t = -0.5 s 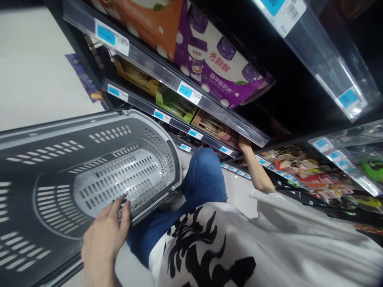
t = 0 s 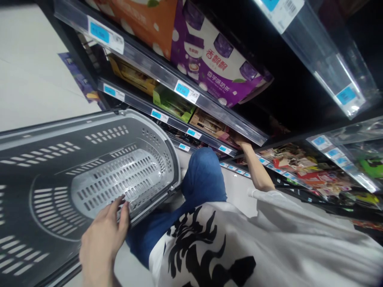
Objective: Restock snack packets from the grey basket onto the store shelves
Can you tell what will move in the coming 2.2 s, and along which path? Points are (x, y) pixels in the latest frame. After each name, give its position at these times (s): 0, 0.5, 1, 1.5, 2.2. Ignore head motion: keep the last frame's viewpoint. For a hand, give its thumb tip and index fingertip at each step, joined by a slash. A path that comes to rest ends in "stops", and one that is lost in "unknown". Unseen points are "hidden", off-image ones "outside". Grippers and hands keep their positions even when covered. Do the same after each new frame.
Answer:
grey plastic shopping basket: (90, 180) (90, 180) (73, 193) (89, 180) (82, 165)
left hand: (127, 203)/(122, 200) (127, 202)/(123, 199) (109, 238)/(115, 219) (104, 244)/(116, 222) (119, 231)/(125, 207)

